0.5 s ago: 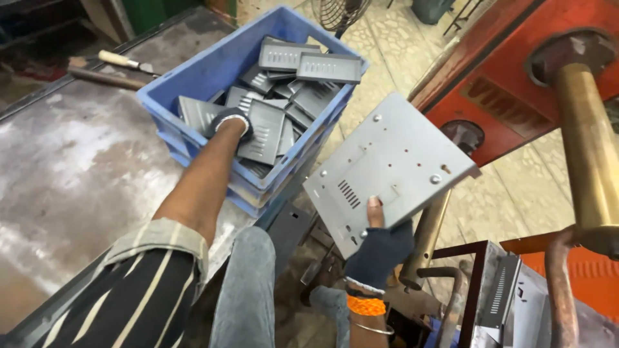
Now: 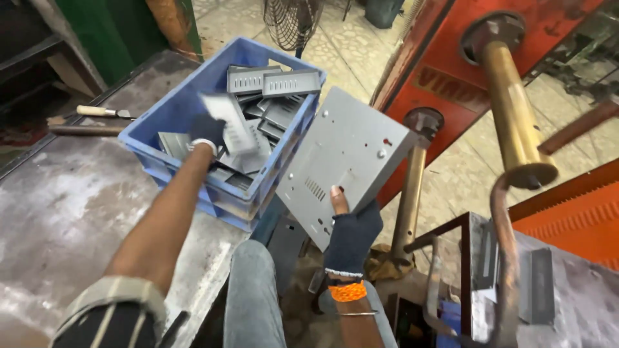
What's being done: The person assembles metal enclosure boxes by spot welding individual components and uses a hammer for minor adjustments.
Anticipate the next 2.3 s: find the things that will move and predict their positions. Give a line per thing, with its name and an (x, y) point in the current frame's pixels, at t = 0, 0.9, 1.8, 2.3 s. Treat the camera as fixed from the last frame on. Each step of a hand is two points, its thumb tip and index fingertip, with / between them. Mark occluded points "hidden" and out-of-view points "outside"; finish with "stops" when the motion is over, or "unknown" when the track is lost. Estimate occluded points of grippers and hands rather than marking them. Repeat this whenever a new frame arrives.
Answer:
large grey perforated metal enclosure body: (343, 162) (505, 319) (470, 323) (481, 304)
small grey vented metal side panel: (229, 124) (326, 248) (374, 282) (398, 287)
left hand: (226, 130)/(216, 126) (316, 271)/(338, 269) (374, 287)/(387, 288) outside/(383, 253)
right hand: (337, 191)/(348, 188) outside/(509, 322) outside/(462, 340) (472, 342)/(477, 309)

